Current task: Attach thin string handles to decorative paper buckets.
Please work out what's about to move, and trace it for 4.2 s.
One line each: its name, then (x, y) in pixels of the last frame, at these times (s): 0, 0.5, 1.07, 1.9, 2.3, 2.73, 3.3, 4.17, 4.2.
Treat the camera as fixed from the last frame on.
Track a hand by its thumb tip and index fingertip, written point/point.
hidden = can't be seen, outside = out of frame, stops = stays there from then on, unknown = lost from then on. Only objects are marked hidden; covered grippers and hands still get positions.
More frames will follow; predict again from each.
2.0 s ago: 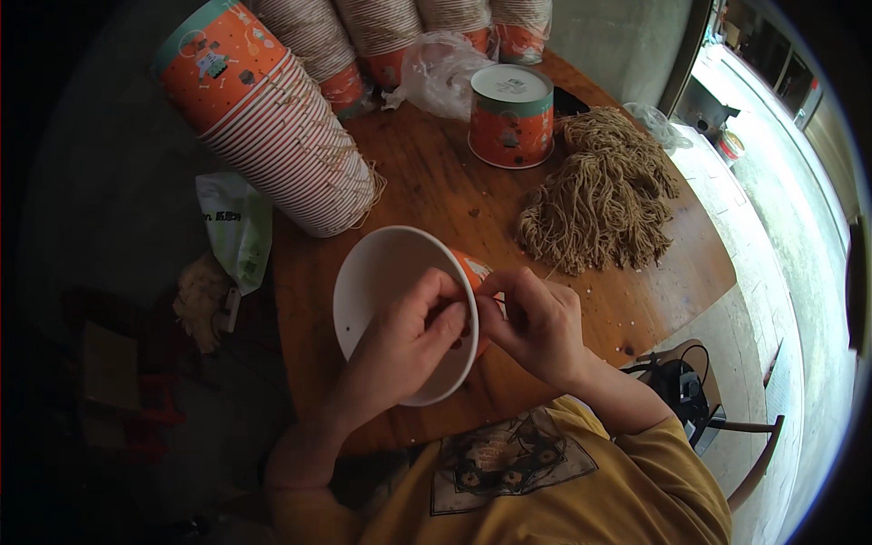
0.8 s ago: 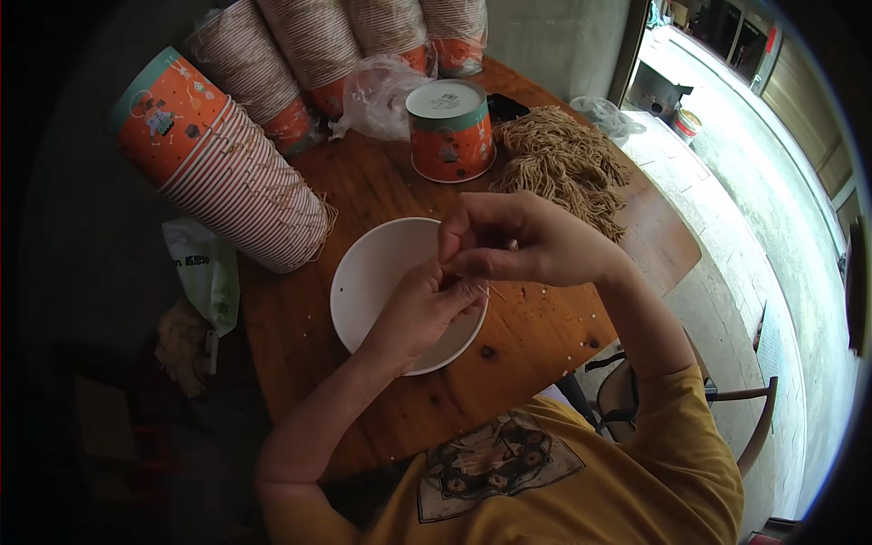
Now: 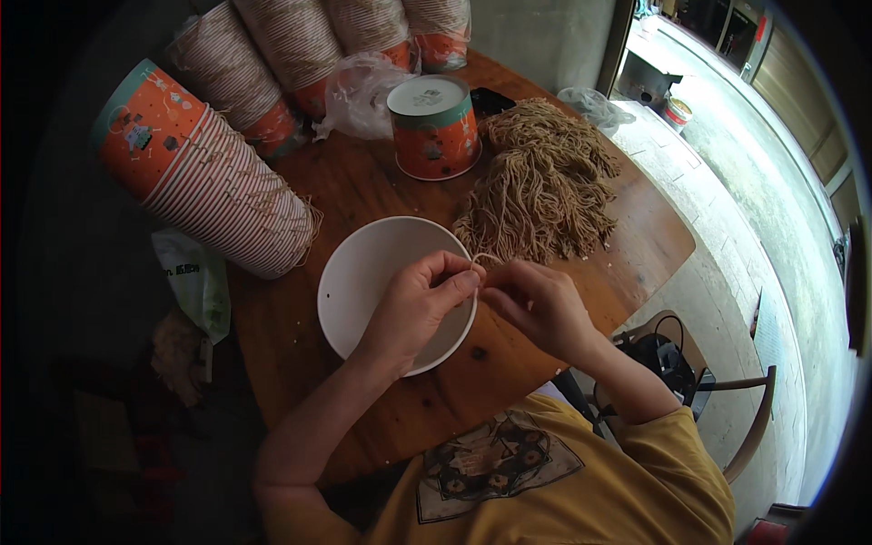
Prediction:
thin tan string: (486, 259) (490, 268) (474, 283) (471, 282) (476, 285) (482, 287) (483, 283) (477, 297) (478, 297)
left hand: (476, 271)/(482, 273) (466, 278)/(473, 272) (471, 293)/(465, 277) (455, 284)/(457, 274) (467, 288)/(465, 280) (474, 284)/(471, 266) (480, 295)/(478, 272) (463, 298)/(464, 297) (465, 297)/(465, 298)
right hand: (488, 294)/(495, 284) (472, 310)/(477, 296) (490, 284)/(492, 269) (479, 289)/(487, 276) (486, 286)/(493, 276) (493, 290)/(495, 279) (493, 293)/(494, 282) (490, 294)/(492, 290) (490, 295)/(492, 291)

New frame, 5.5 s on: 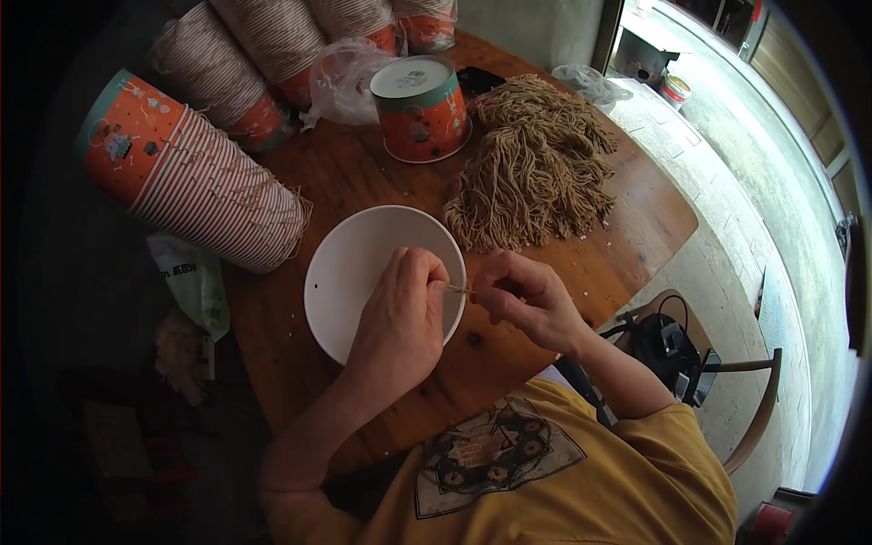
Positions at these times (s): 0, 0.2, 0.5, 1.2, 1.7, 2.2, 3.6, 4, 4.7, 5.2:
orange Halloween paper bucket: (384, 289) (384, 289) (380, 280) (366, 286) (398, 274) (350, 284) (355, 293) (344, 303) stops
thin tan string: (461, 289) (467, 289) (482, 296) (470, 364) (423, 351) (410, 261) (373, 265) (354, 227) (361, 226) (354, 234)
left hand: (440, 284)/(435, 277) (445, 287)/(435, 277) (445, 344)/(427, 334) (429, 344)/(429, 308) (333, 333)/(344, 334) (273, 281)/(290, 277) (338, 318)/(333, 278) (331, 337)/(338, 273) (367, 323)/(369, 314) (357, 332)/(350, 313)
right hand: (484, 292)/(485, 292) (490, 294)/(489, 289) (507, 290)/(506, 270) (466, 401)/(463, 406) (512, 327)/(478, 346) (599, 181)/(566, 202) (421, 295)/(414, 286) (390, 302)/(394, 289) (394, 325)/(408, 315) (400, 310)/(411, 302)

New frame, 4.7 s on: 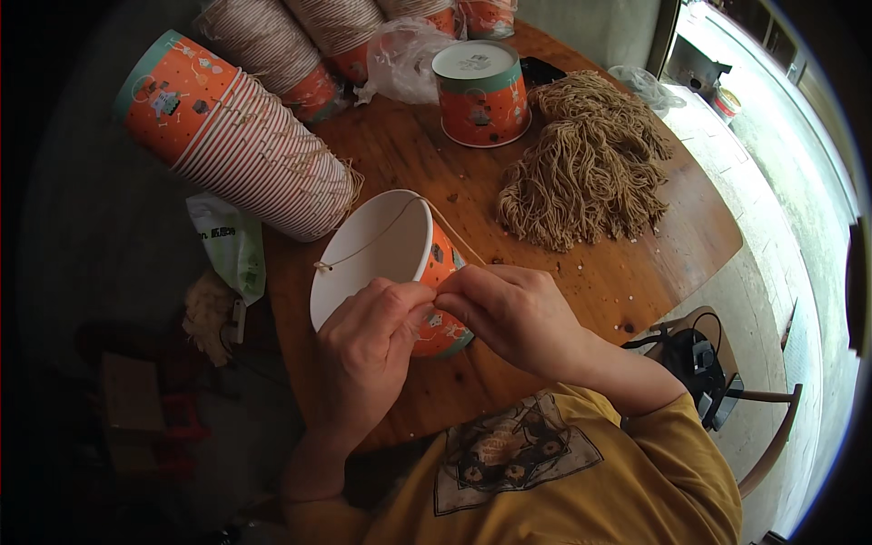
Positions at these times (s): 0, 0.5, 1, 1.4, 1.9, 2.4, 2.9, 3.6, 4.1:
orange Halloween paper bucket: (395, 277) (396, 282) (396, 283) (399, 284) (408, 311) (398, 309) (393, 309) (455, 288) (455, 288)
thin tan string: (421, 202) (413, 209) (413, 209) (418, 213) (449, 246) (442, 245) (437, 246) (441, 274) (408, 292)
left hand: (417, 301)/(420, 292) (406, 309)/(401, 289) (420, 319)/(405, 277) (426, 319)/(413, 274) (468, 311)/(463, 310) (468, 317)/(465, 299) (461, 313)/(453, 302) (431, 293)/(430, 297) (480, 270)/(486, 267)
right hand: (445, 306)/(459, 298) (452, 292)/(464, 284) (451, 290)/(466, 284) (454, 293)/(467, 287) (488, 317)/(500, 303) (489, 315)/(497, 303) (487, 316)/(493, 303) (510, 290)/(514, 280) (487, 294)/(498, 277)

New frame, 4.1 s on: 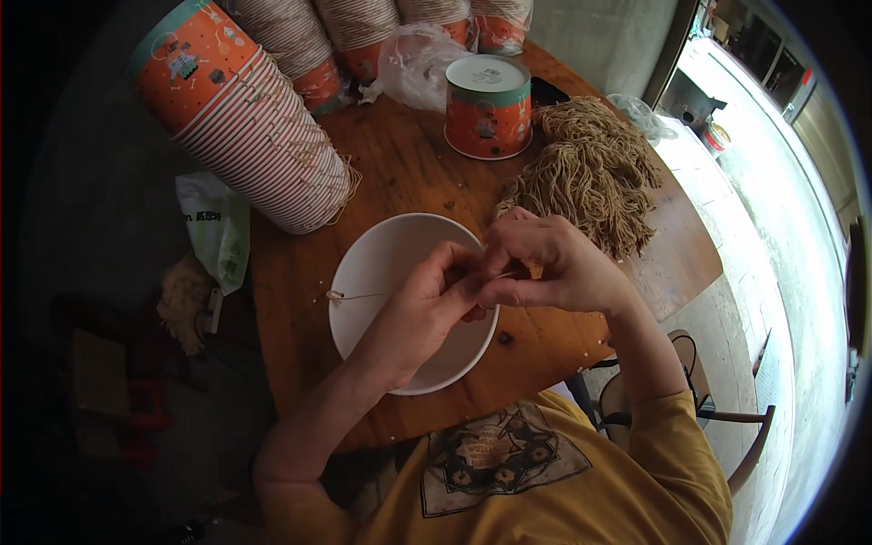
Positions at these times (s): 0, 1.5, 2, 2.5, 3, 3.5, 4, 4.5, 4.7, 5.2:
thin tan string: (409, 290) (432, 295) (430, 294) (426, 295) (408, 289) stops
left hand: (482, 274)/(486, 272) (533, 273)/(539, 269) (523, 278)/(528, 268) (528, 286)/(518, 265) (507, 319)/(491, 286) (503, 326)/(494, 298) (496, 332)/(495, 306) (483, 331)/(499, 305) (483, 329)/(490, 317) (486, 329)/(488, 311)
right hand: (488, 298)/(500, 282) (541, 305)/(555, 295) (550, 310)/(544, 293) (551, 288)/(538, 273) (536, 314)/(537, 304) (526, 335)/(524, 315) (516, 337)/(523, 323) (509, 338)/(517, 325) stops

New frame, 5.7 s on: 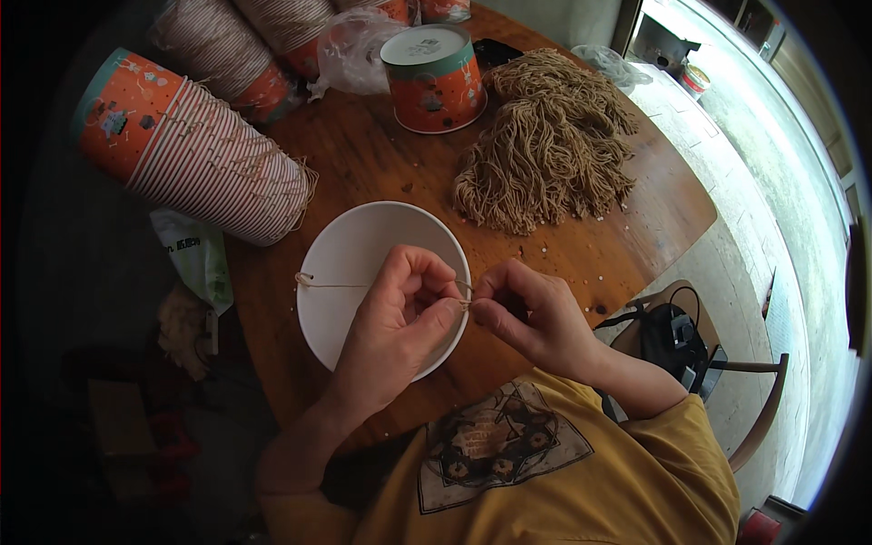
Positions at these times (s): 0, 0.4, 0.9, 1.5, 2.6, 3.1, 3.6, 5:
orange Halloween paper bucket: (384, 290) (384, 290) (384, 290) (384, 290) (384, 290) (384, 290) (393, 289) (386, 311)
thin tan string: (371, 286) (369, 287) (380, 291) (393, 288) (398, 284) (392, 278) (403, 280) (360, 285)
left hand: (458, 305)/(449, 278) (457, 302)/(444, 272) (468, 311)/(459, 265) (463, 314)/(457, 277) (467, 316)/(458, 290) (460, 310)/(452, 290) (470, 311)/(466, 283) (353, 308)/(361, 282)
right hand: (479, 312)/(487, 299) (483, 315)/(483, 296) (482, 309)/(485, 296) (493, 275)/(492, 279) (493, 294)/(495, 287) (490, 281)/(493, 271) (524, 254)/(515, 250) (325, 261)/(322, 248)

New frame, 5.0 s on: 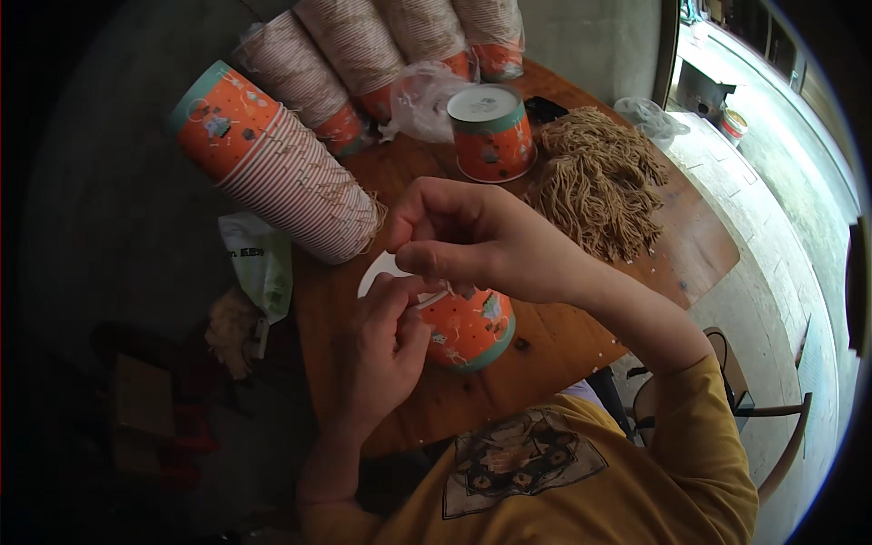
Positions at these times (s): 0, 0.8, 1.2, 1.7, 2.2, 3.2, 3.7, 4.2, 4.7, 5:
orange Halloween paper bucket: (443, 311) (479, 338) (474, 345) (305, 92) (177, 81) (218, 121) stops
thin tan string: (425, 289) (418, 235) (396, 257) hidden hidden hidden hidden hidden hidden hidden
orange Halloween paper bucket: (492, 134) (492, 134) (492, 134) (492, 134) (492, 134) (486, 138) (433, 169) (435, 212) (406, 233) (414, 249)
left hand: (414, 313)/(423, 292) (401, 291)/(420, 279) (369, 279)/(381, 256) (217, 159)/(235, 113) (150, 115)/(160, 99) (292, 253)/(299, 238) (397, 218)/(404, 201) (400, 247)/(402, 224) (375, 265)/(383, 253) (390, 295)/(397, 276)
right hand: (407, 260)/(404, 253) (413, 179)/(405, 177) (513, 310)/(499, 247) (385, 128)/(403, 44) (197, 67)/(214, 46) (472, 134)/(468, 82) (472, 121)/(468, 122) (492, 157)/(472, 172) (589, 235)/(574, 226) (584, 237)/(575, 228)

